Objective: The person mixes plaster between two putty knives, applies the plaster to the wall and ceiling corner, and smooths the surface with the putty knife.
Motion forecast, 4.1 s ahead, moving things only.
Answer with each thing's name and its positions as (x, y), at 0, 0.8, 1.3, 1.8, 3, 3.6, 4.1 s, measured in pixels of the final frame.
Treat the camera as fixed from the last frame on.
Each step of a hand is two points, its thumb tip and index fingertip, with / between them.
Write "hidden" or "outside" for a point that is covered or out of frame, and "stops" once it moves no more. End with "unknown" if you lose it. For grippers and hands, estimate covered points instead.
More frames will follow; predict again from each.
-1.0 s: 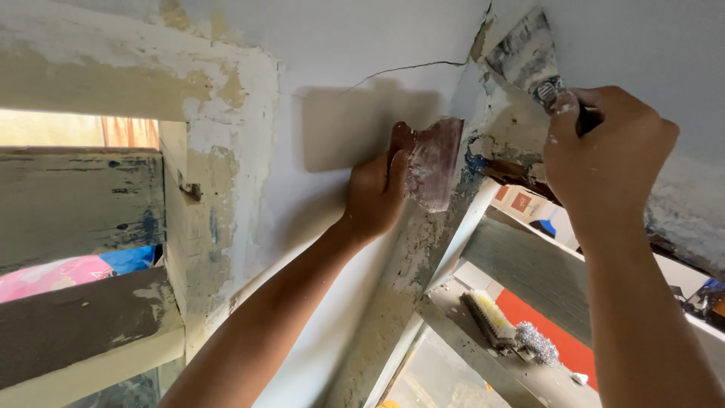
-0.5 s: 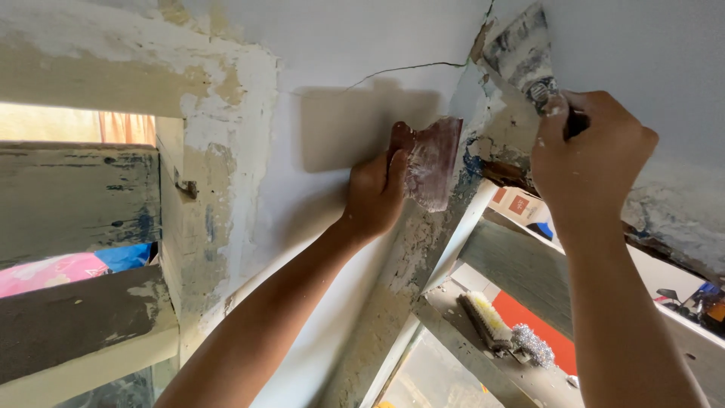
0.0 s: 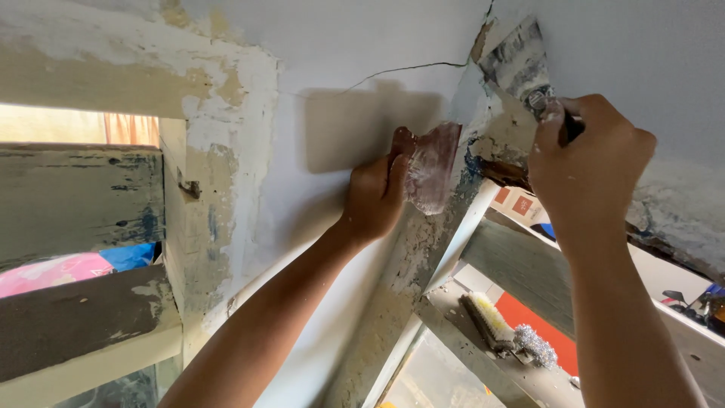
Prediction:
wide reddish-brown plastic scraper: (427, 165) (425, 168) (420, 163) (423, 168) (421, 217) (427, 249) (419, 265)
metal putty knife with black handle: (529, 85) (536, 79) (513, 72) (530, 91) (487, 265) (532, 293) (511, 298)
left hand: (403, 159)/(406, 165) (399, 158)/(405, 139) (395, 154)/(404, 155) (398, 157)/(407, 143) (391, 180)/(401, 211) (397, 211)/(402, 241) (387, 227)/(395, 255)
right hand: (556, 105)/(557, 115) (563, 107)/(565, 111) (537, 90)/(537, 93) (555, 118)/(557, 121) (525, 299)/(511, 305) (534, 325)/(555, 322) (517, 335)/(535, 329)

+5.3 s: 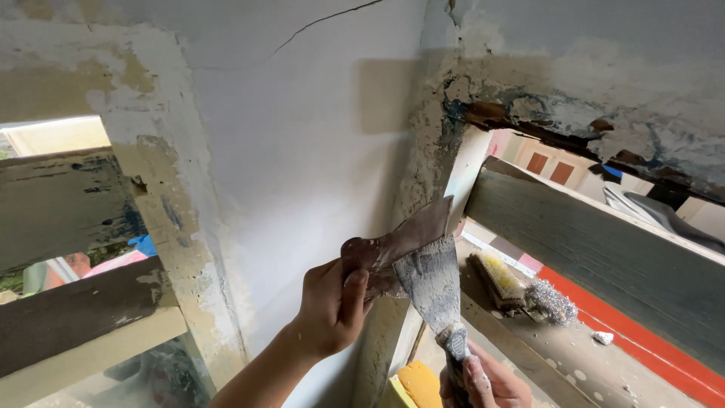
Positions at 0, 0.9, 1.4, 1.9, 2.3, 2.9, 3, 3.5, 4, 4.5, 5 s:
wide reddish-brown plastic scraper: (394, 249) (404, 154) (384, 76) (397, 81) (395, 89) (398, 92) (398, 91) (394, 84) (402, 90) (409, 105) (408, 109)
metal putty knife with black handle: (443, 312) (486, 130) outside outside outside outside outside outside outside (508, 19) (485, 98)
left hand: (364, 269)/(374, 276) (372, 157)/(382, 144) (352, 74)/(363, 66) (370, 91)/(376, 111) (368, 96)/(377, 117) (370, 98)/(379, 119) (370, 101)/(379, 118) (365, 97)/(376, 112) (372, 101)/(380, 117) (370, 103)/(381, 114) (376, 109)/(387, 105)
right hand: (474, 362)/(468, 341) (502, 187)/(506, 170) (519, 27)/(507, 59) (507, 9)/(496, 54) outside/(503, 24) outside/(531, 22) outside/(524, 14) outside/(518, 25) outside/(537, 48) (556, 36)/(537, 80) (499, 135)/(488, 148)

